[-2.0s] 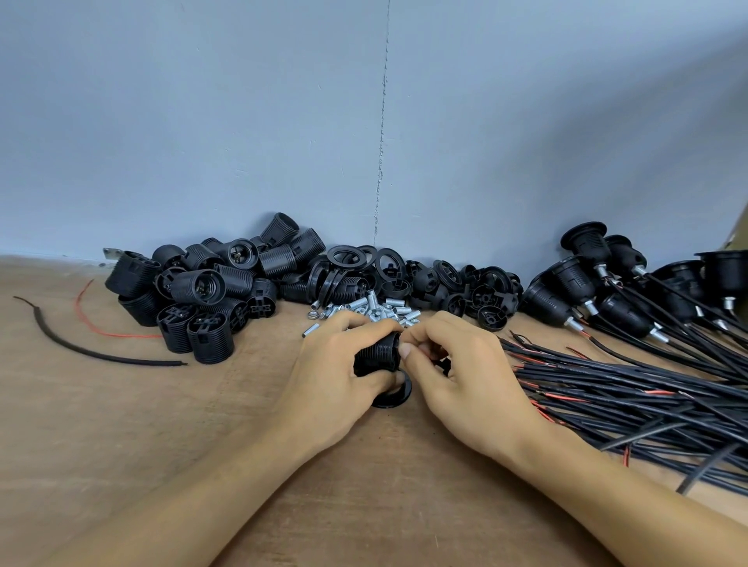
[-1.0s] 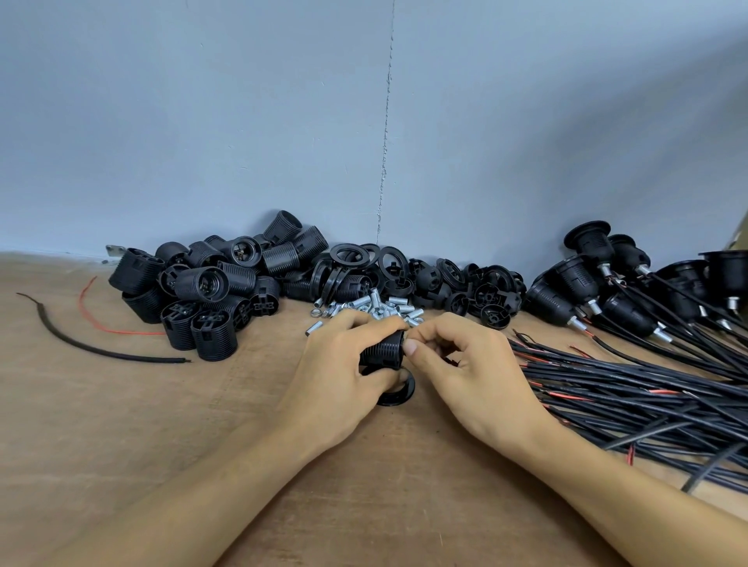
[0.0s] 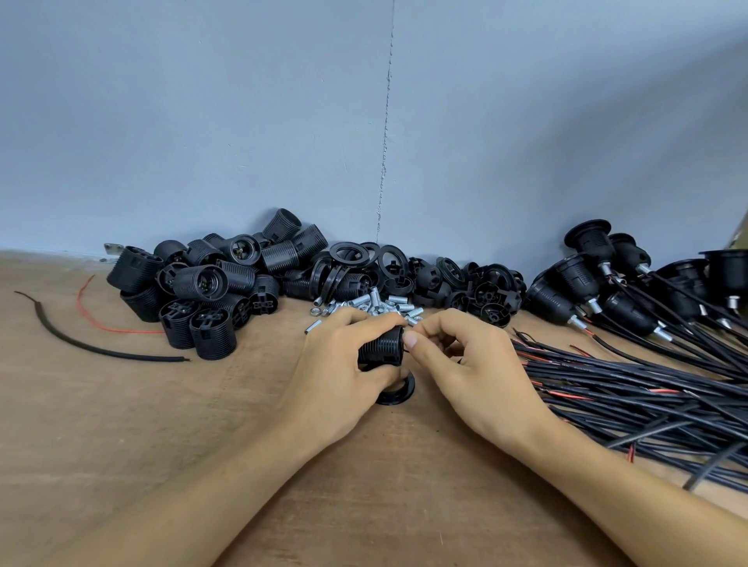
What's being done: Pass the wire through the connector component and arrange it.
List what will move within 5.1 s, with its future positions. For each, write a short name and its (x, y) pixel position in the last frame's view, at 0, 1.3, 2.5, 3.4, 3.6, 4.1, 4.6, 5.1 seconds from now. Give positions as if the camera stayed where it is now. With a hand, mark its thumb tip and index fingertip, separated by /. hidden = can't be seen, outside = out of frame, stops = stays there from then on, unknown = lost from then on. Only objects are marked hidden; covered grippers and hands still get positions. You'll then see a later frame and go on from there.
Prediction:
black threaded socket body: (381, 347) (380, 341) (359, 316) (386, 319) (388, 318) stops
black socket cap with metal stem: hidden hidden (437, 327) (419, 335) (422, 329) (419, 334) (424, 331) (430, 326)
black two-core cable: hidden hidden (586, 432) (541, 451) (542, 454) (539, 456) (549, 448) (558, 446)
left hand: (400, 368)/(412, 320) (405, 364)/(404, 310) (387, 336)/(358, 289) (413, 353)/(391, 277) (415, 344)/(388, 275) (415, 343)/(387, 280) (393, 330)/(388, 296) (397, 334)/(388, 299)
right hand: (411, 335)/(412, 348) (413, 322)/(407, 340) (443, 323)/(420, 324) (428, 324)/(412, 348) (429, 318)/(417, 344) (421, 320)/(416, 350) (428, 323)/(430, 342) (434, 328)/(426, 333)

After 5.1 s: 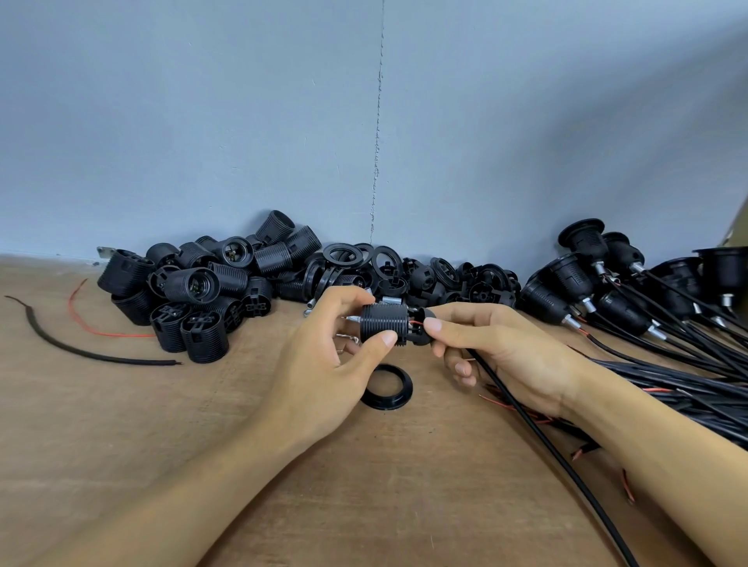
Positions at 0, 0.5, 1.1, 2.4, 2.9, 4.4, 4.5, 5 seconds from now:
black threaded socket body: (383, 324) (386, 327) (375, 333) (378, 333) (420, 268) (393, 315) (395, 313) (421, 300)
black socket cap with metal stem: (422, 327) (424, 329) (403, 340) hidden (448, 280) (420, 328) (422, 326) (446, 307)
black two-core cable: (549, 447) (555, 453) (542, 472) (543, 491) (564, 450) (521, 453) (517, 444) (534, 430)
black plastic shade ring: (385, 386) (385, 386) (385, 386) (385, 386) (385, 386) (364, 308) (366, 307) (395, 293)
left hand: (388, 336)/(380, 300) (392, 343)/(382, 302) (421, 371)/(385, 312) (401, 353)/(387, 317) (432, 405)/(395, 320) (366, 329)/(381, 280) (373, 329)/(384, 280) (374, 305)/(392, 333)
right hand: (426, 329)/(418, 334) (425, 337)/(409, 327) (395, 352)/(394, 341) (388, 346)/(384, 332) (442, 275)/(437, 265) (422, 301)/(406, 344) (426, 296)/(406, 333) (447, 283)/(421, 321)

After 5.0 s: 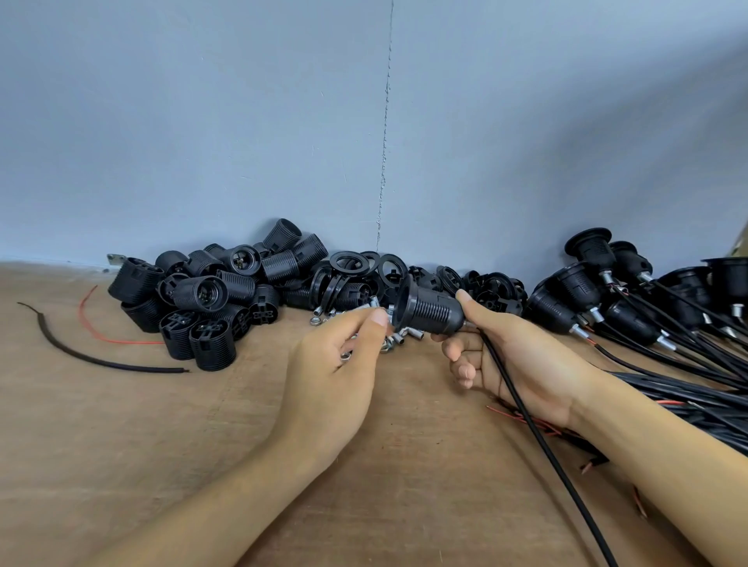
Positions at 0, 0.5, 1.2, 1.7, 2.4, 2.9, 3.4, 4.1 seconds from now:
black threaded socket body: (428, 310) (432, 310) (412, 333) (419, 318) (415, 339) (423, 319) (431, 308) (449, 299)
black socket cap with metal stem: (453, 317) (456, 317) (441, 340) (442, 330) (439, 343) (445, 329) (450, 318) hidden
black two-core cable: (542, 442) (543, 444) (531, 453) (522, 451) (530, 456) (529, 449) (531, 443) (693, 446)
black plastic shade ring: (402, 303) (412, 304) (390, 328) (401, 309) (394, 336) (403, 311) (413, 301) (431, 302)
left hand: (381, 314)/(399, 343) (386, 327)/(390, 293) (375, 305)/(404, 324) (373, 307)/(397, 311) (379, 306)/(414, 306) (392, 320)/(396, 274) (389, 333)/(406, 338) (403, 344)/(420, 354)
right hand: (454, 293)/(427, 331) (455, 294)/(437, 324) (437, 318)/(439, 355) (442, 311)/(441, 337) (433, 324)/(441, 350) (442, 313)/(447, 336) (450, 303)/(447, 319) (452, 271)/(487, 301)

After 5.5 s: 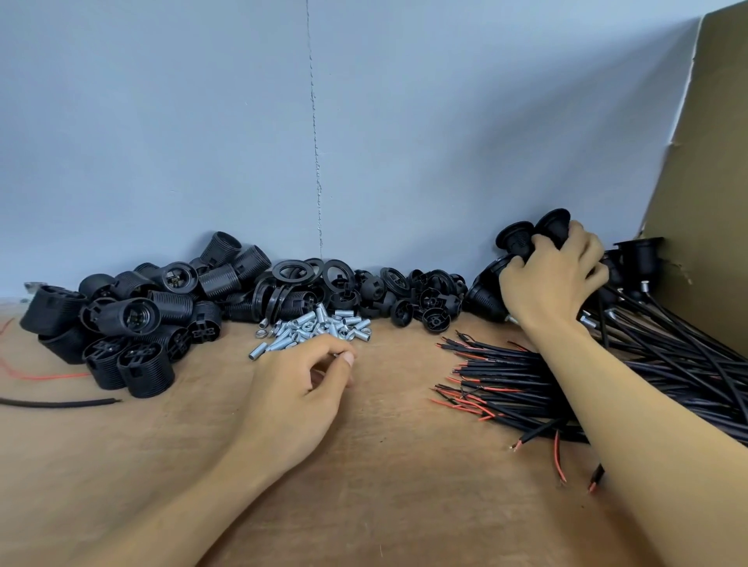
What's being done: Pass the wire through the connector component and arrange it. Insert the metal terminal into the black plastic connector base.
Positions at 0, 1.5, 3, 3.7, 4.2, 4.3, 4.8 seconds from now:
black threaded socket body: (561, 236) (512, 249) stops
black two-core cable: (678, 362) (599, 358) stops
black plastic shade ring: (552, 222) (501, 238) stops
silver threaded metal tube: hidden hidden hidden hidden (339, 336) (336, 335) (338, 361)
left hand: (349, 353)/(361, 364) (303, 354)/(302, 332) (299, 336)/(304, 328) (302, 349)/(308, 334) (335, 361)/(338, 351) (336, 362)/(339, 358) (334, 362)/(336, 360)
right hand: (525, 261)/(538, 241) (344, 347)/(342, 320) (352, 344)/(347, 339) (343, 347)/(330, 335) (348, 328)/(340, 331) (346, 318)/(341, 334) (345, 348)/(327, 353)

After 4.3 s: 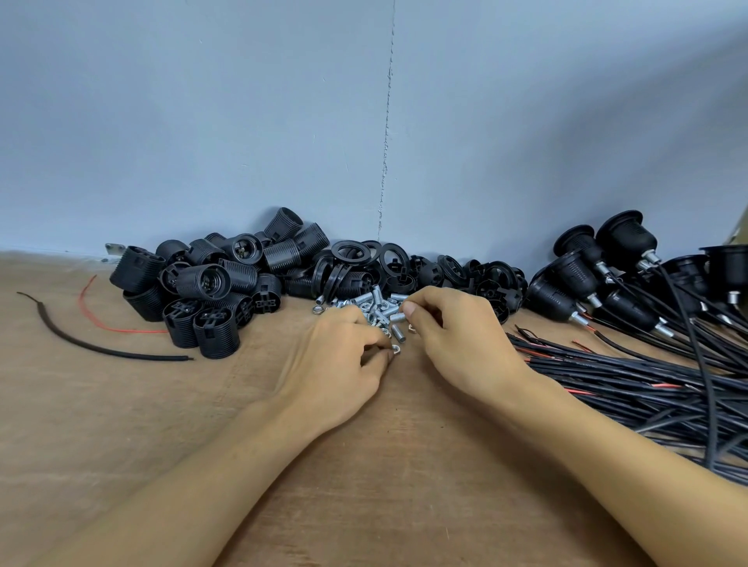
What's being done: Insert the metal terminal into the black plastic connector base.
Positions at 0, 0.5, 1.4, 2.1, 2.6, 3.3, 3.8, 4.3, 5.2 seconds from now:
silver threaded metal tube: (397, 317) (396, 343) (397, 339) (394, 311) (390, 322) (397, 323) stops
small silver nut: (395, 348) (393, 349) (390, 345) (383, 315) (386, 319) stops
left hand: (395, 344)/(397, 340) (393, 344)/(393, 342) (386, 345)/(392, 348) (384, 322)/(387, 314) (384, 325)/(389, 318) (387, 330)/(391, 317) (387, 336)/(384, 309) (402, 327)/(391, 313) (403, 325)/(392, 313)
right hand: (409, 301)/(403, 317) (405, 331)/(385, 334) (398, 345)/(386, 335) (390, 321)/(392, 308) (393, 322)/(392, 313) (399, 302)/(409, 333) (400, 298)/(402, 332) (398, 300)/(404, 336) (398, 302)/(405, 339)

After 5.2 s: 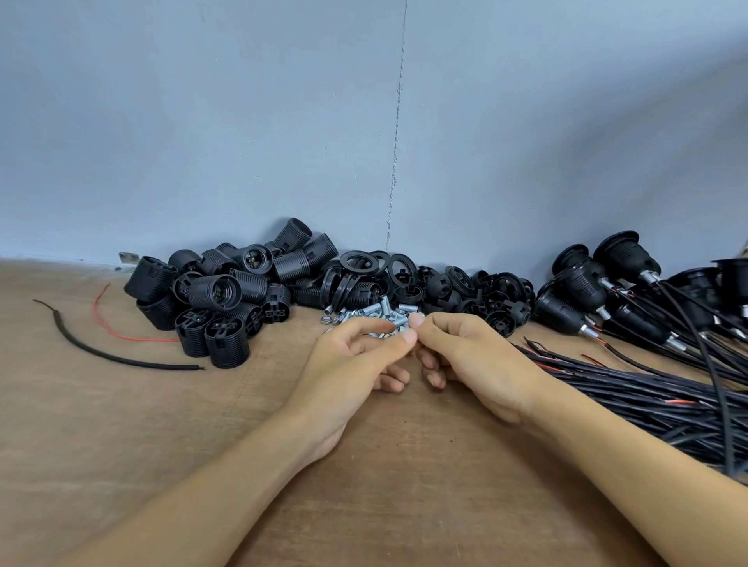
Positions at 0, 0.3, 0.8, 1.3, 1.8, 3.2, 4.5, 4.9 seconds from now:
silver threaded metal tube: (407, 331) (405, 330) (404, 331) (404, 333) (398, 332) (405, 346) stops
small silver nut: (397, 332) (397, 332) (397, 332) (399, 334) (396, 331) (408, 345) stops
black plastic connector base cap: hidden hidden hidden hidden (498, 304) (424, 332) (431, 337) (429, 340)
left hand: (413, 337)/(401, 325) (397, 363)/(396, 332) (403, 358)/(398, 331) (406, 342)/(404, 334) (400, 337)/(398, 327) (410, 351)/(406, 346) (408, 347)/(410, 344) (410, 352)/(414, 346)
right hand: (407, 314)/(414, 351) (408, 312)/(411, 349) (408, 312)/(410, 351) (407, 310)/(409, 351) (485, 312)/(484, 291) (424, 306)/(408, 320) (420, 297)/(425, 344) (421, 317)/(427, 345)

